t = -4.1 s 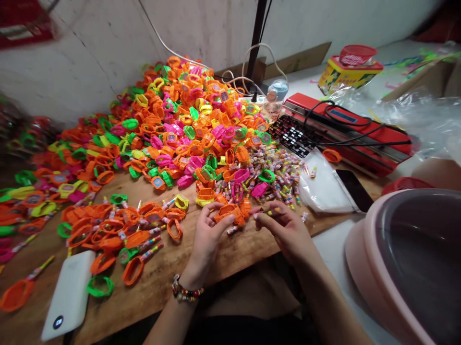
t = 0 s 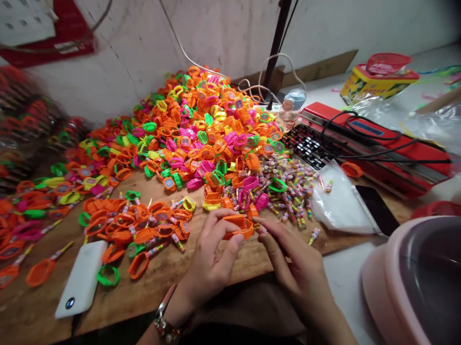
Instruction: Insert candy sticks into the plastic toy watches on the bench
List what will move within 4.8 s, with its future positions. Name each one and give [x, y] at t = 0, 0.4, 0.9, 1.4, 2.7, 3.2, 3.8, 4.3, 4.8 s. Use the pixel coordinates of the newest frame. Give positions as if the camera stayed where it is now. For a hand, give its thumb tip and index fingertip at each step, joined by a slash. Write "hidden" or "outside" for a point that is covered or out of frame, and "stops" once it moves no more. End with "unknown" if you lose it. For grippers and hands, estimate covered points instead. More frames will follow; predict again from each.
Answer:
orange toy watch: [239, 226] [236, 227] [234, 238] [209, 245] [181, 228] stops
orange toy watch: [228, 203] [228, 203] [228, 203] [228, 203] [236, 214] [233, 216] [222, 238] [204, 241] [186, 245]
orange toy watch: [212, 198] [212, 198] [212, 198] [212, 198] [212, 198] [212, 198] [212, 198] [213, 198] [223, 205]
wrapped candy stick: [259, 228] [251, 228] [246, 247] [222, 252] [195, 224] [195, 224] [195, 224] hidden hidden
wrapped candy stick: hidden hidden hidden hidden [253, 217] [249, 220] [225, 235] [209, 244] [209, 244]
left hand: [237, 234]/[242, 240] [235, 236]/[239, 240] [234, 243]/[238, 249] [216, 243]/[214, 236] [236, 223]/[240, 226] [236, 226]/[237, 231] [221, 235]/[221, 239] [217, 206]/[215, 202] [233, 212]/[226, 195]
right hand: [262, 238]/[253, 223] [255, 241]/[251, 221] [242, 242]/[251, 248] [221, 250]/[225, 260] [256, 222]/[247, 211] [257, 227]/[248, 207] [230, 239]/[230, 234] [276, 208]/[271, 200] [272, 207]/[275, 195]

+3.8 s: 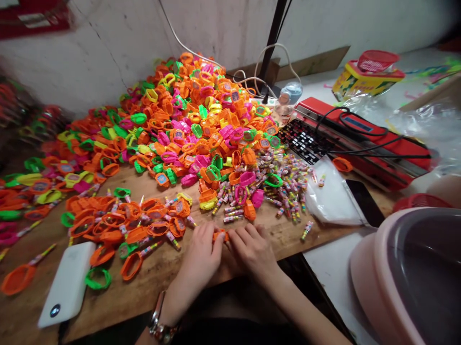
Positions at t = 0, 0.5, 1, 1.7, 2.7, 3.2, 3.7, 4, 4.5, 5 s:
orange toy watch: [220, 236] [202, 240] [185, 244] stops
orange toy watch: [207, 196] [209, 195] [220, 202] [229, 217] [179, 217] [162, 217] stops
yellow toy watch: [208, 205] [208, 205] [208, 205] [208, 205] [208, 205] [208, 205] [208, 205] [222, 208] [239, 220] [236, 220]
wrapped candy stick: [223, 232] [207, 241] stops
wrapped candy stick: hidden hidden [279, 204] [248, 216] [185, 220] [181, 217] stops
left hand: [218, 233]/[218, 237] [213, 203]/[211, 199] [230, 209]/[223, 192] [235, 226]/[235, 203] [184, 232]/[175, 212] [228, 274]/[227, 252] [219, 224]/[214, 208] [222, 216]/[222, 212] [233, 226]/[239, 228] [231, 227]/[238, 229]
right hand: [227, 236]/[228, 231] [271, 203]/[267, 196] [269, 202]/[272, 191] [255, 221]/[244, 205] unknown

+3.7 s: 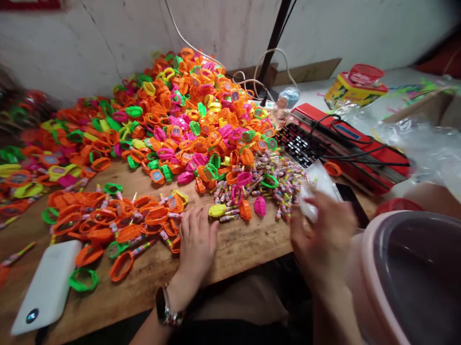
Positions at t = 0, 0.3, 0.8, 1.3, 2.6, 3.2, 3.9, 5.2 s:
yellow toy watch: [218, 210] [220, 207] [239, 218] [236, 218] [180, 210] [187, 229] stops
pink toy watch: [236, 194] [236, 194] [236, 194] [236, 194] [236, 194] [241, 193] [237, 204] [229, 221]
wrapped candy stick: hidden hidden [256, 219] [254, 219] [197, 212] [203, 211] stops
left hand: [216, 223]/[211, 206] [219, 214]/[219, 211] [232, 224]/[238, 226] [231, 226]/[237, 228] [191, 209]/[183, 199] [243, 199]/[245, 199] [240, 209]/[246, 211] [226, 223]/[228, 227]
right hand: [272, 217]/[271, 203] [274, 212]/[277, 203] [261, 221]/[266, 215] [263, 226]/[254, 208] [267, 210]/[269, 196] [269, 206]/[264, 196] [256, 210]/[247, 197] [235, 225]/[241, 226]

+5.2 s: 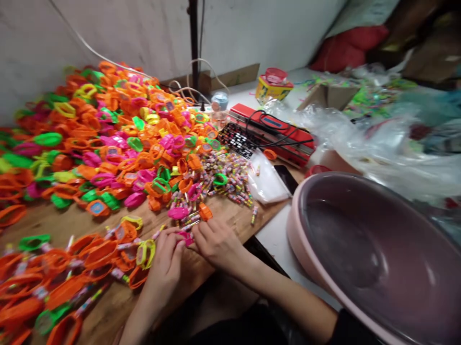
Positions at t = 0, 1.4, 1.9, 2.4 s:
pink toy watch: [185, 237] hidden hidden [182, 208]

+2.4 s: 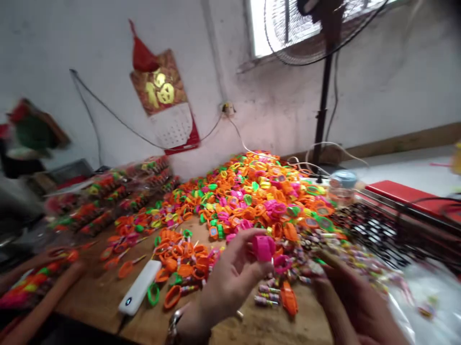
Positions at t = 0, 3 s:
pink toy watch: [264, 248] [266, 322]
wrapped candy stick: [314, 268] outside
left hand: [278, 263]/[269, 236] [276, 338]/[278, 318]
right hand: [318, 289]/[316, 260] outside/[289, 338]

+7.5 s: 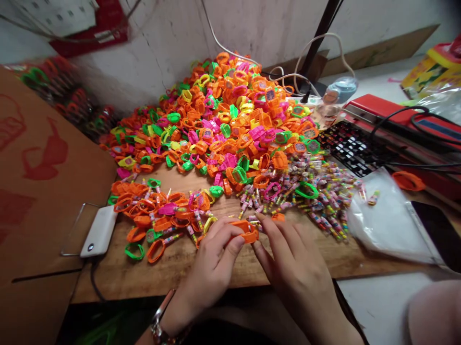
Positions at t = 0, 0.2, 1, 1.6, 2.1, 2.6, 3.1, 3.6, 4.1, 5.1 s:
orange toy watch: [245, 232] [245, 234] [193, 210] hidden hidden hidden hidden hidden hidden hidden
green toy watch: [216, 192] [216, 192] [216, 192] [216, 192] [239, 214] [253, 237] [248, 236] [239, 233] [239, 260] [202, 219]
wrapped candy stick: [258, 225] [255, 228] [218, 211] hidden hidden hidden hidden hidden hidden hidden
wrapped candy stick: hidden hidden hidden hidden [286, 205] [280, 235] [278, 243] [253, 240] hidden hidden
left hand: [241, 237]/[251, 245] [242, 237]/[252, 247] [193, 212]/[189, 200] [220, 189]/[223, 188] [241, 219]/[237, 212] [249, 256]/[269, 249] [248, 253]/[264, 242] [242, 247]/[258, 238] [240, 269]/[252, 267] [235, 197]/[236, 194]
right hand: [257, 239]/[257, 216] [257, 241]/[258, 222] [262, 247]/[275, 215] [294, 208]/[291, 196] [287, 206]/[285, 208] [294, 262]/[274, 225] [294, 261]/[281, 218] [258, 238]/[260, 223] [249, 267]/[251, 274] [290, 223]/[278, 207]

